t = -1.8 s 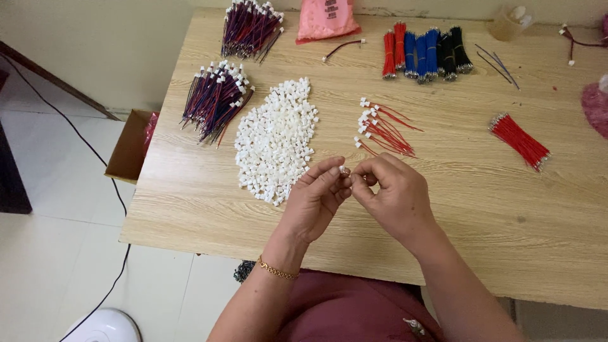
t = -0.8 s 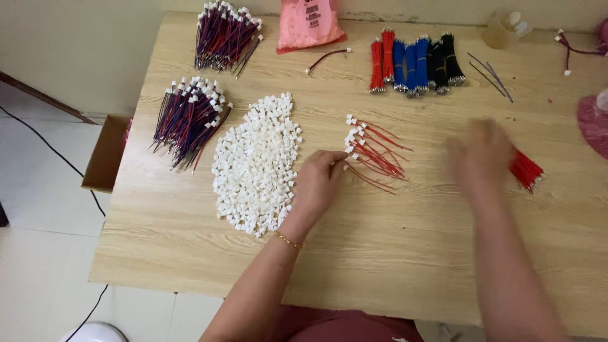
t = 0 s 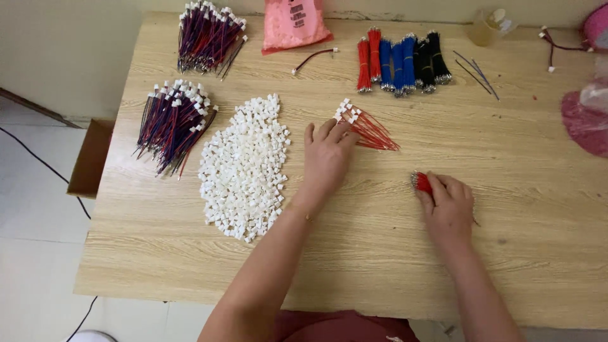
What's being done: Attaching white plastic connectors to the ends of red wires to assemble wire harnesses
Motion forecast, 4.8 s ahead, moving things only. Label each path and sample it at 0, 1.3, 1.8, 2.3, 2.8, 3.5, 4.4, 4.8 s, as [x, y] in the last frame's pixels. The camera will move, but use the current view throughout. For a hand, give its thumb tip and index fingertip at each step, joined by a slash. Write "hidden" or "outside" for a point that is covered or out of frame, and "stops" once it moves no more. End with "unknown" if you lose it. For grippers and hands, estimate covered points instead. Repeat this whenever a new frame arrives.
bundle of red wires: [435, 192] [340, 252] [352, 259] [349, 265] stops
left hand: [350, 143]/[357, 140] [329, 265]/[333, 251] [343, 261]/[345, 237] [356, 245]/[333, 197] [284, 181]/[282, 181] [330, 198]/[332, 192] [325, 196]/[330, 183] [326, 196]/[329, 185]
right hand: [418, 193]/[428, 174] [338, 236]/[341, 231] [356, 210]/[347, 202] [333, 232]/[329, 223] [352, 195]/[350, 195] [343, 202]/[341, 203] [342, 206]/[349, 207] [343, 201]/[346, 204]

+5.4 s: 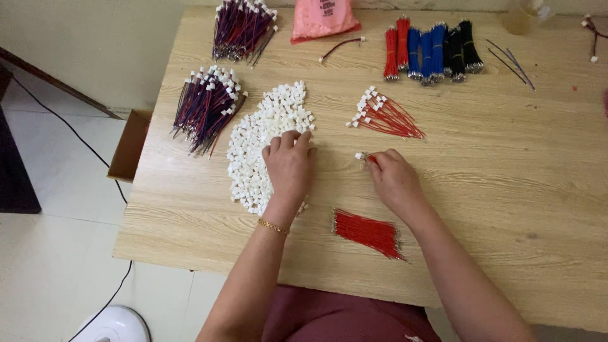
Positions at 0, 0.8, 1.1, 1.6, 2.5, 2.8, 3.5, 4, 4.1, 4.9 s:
small bunch of red wires: [372, 161] [369, 160] [366, 173] [375, 174] [366, 176] [365, 180] [364, 169] [383, 154] [379, 153] [367, 175]
white plastic connector: [359, 156] [351, 159] [351, 165] [351, 165] [352, 164] [352, 164] [352, 163] stops
white plastic connector: hidden [329, 140] [334, 174] [350, 174] [342, 174] [345, 175] [349, 168] stops
left hand: [313, 151]/[309, 135] [329, 146]/[331, 139] [336, 180]/[342, 162] [341, 173]/[347, 168] [334, 170]/[343, 167] [338, 171]/[345, 169] [326, 157]/[324, 147] [306, 157]/[306, 153] [309, 161]/[309, 161] [350, 180]/[352, 173]
right hand: [370, 165]/[370, 161] [364, 162]/[362, 163] [355, 176]/[353, 176] [359, 177]/[360, 175] [355, 181]/[360, 182] [358, 184]/[362, 180] [359, 174]/[361, 168] [376, 155]/[376, 152] [374, 158]/[377, 149] [357, 182]/[357, 181]

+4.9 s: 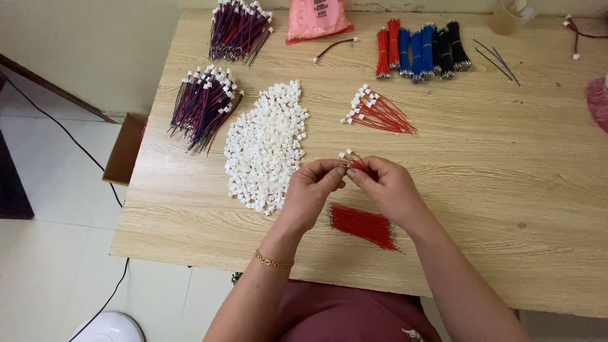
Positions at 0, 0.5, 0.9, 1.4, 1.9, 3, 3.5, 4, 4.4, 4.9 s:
small bunch of red wires: [360, 165] [370, 162] [368, 164] [370, 164] [367, 168] [364, 158] [377, 151] [360, 166] [363, 165] [371, 161]
left hand: [344, 170]/[345, 164] [331, 161]/[336, 153] [332, 163]/[335, 157] [337, 172]/[338, 160] [337, 173]/[337, 161] [311, 156]/[311, 148] [318, 151]/[318, 147] [341, 169]/[342, 164] [339, 165]/[342, 163] [333, 161]/[342, 160]
right hand: [350, 172]/[350, 171] [354, 166]/[355, 164] [351, 166]/[354, 165] [355, 168]/[360, 167] [354, 172]/[360, 170] [361, 161]/[361, 160] [374, 148]/[375, 141] [351, 171]/[349, 170] [350, 170]/[349, 169] [355, 169]/[356, 166]

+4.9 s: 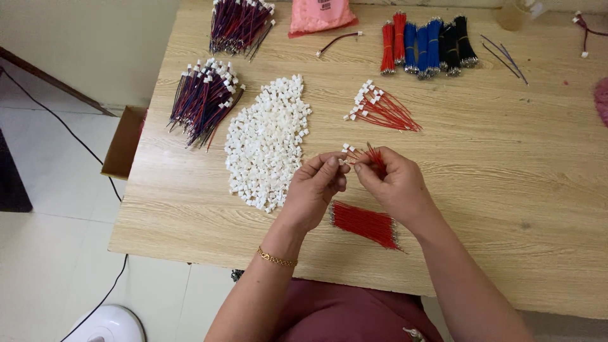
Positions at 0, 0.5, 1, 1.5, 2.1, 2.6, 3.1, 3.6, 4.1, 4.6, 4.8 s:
small bunch of red wires: [374, 160] [374, 162] [374, 164] [373, 164] [375, 163] [367, 169] [362, 171] [369, 146] [373, 145] [364, 164] [366, 167]
left hand: [335, 159]/[344, 158] [340, 163]/[345, 160] [336, 160]/[346, 160] [342, 164]/[347, 163] [335, 161]/[345, 162] [338, 161]/[346, 162] [343, 165]/[348, 168] [307, 136]/[306, 133] [304, 138]/[304, 141] [333, 166]/[336, 157] [338, 169]/[343, 159]
right hand: [357, 168]/[359, 165] [358, 167]/[359, 163] [355, 170]/[357, 168] [356, 168]/[356, 164] [357, 168]/[357, 167] [355, 171]/[360, 168] [352, 176]/[357, 172] [365, 148]/[370, 153] [368, 148]/[368, 141] [352, 167]/[352, 168] [350, 170]/[348, 165]

